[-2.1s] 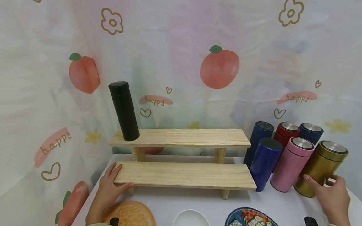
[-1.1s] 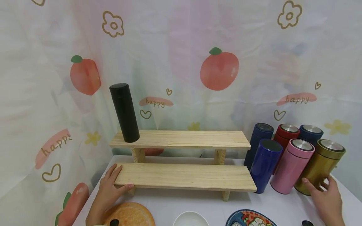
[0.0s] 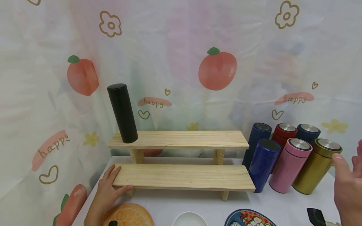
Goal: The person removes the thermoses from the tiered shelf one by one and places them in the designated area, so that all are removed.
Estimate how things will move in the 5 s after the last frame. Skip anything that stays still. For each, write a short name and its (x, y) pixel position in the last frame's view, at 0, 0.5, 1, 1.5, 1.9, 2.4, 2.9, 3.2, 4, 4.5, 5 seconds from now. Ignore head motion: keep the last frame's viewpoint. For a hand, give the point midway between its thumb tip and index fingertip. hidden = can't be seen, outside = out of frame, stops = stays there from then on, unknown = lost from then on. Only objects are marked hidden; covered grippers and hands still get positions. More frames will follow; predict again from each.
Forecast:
right hand: (361, 147) (329, 144) (290, 145) (267, 150) (266, 149) (265, 148) (245, 146) (230, 145) (204, 139) (188, 132) (176, 126)

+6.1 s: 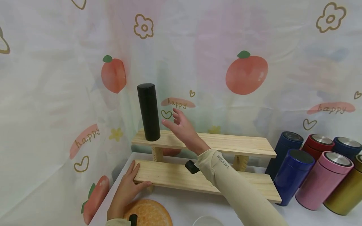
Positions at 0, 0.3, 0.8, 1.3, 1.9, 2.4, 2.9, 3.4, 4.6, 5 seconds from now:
black thermos: (149, 112) (149, 112) (149, 112) (149, 112) (151, 115) (153, 121) (162, 128) (178, 139) (220, 162) (234, 168)
right hand: (175, 114) (169, 111) (160, 110) (156, 110) (158, 114) (162, 120) (169, 128) (183, 138) (225, 160) (240, 165)

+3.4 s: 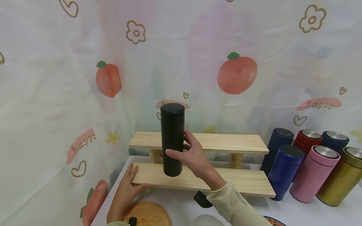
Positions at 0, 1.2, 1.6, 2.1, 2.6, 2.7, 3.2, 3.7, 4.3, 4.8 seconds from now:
black thermos: (173, 140) (213, 160) (227, 166) (244, 169) (263, 174) (266, 174) (281, 169) (298, 168) (311, 174) (310, 184)
right hand: (177, 138) (218, 158) (232, 163) (249, 166) (270, 171) (272, 170) (287, 165) (302, 163) (312, 165) (309, 175)

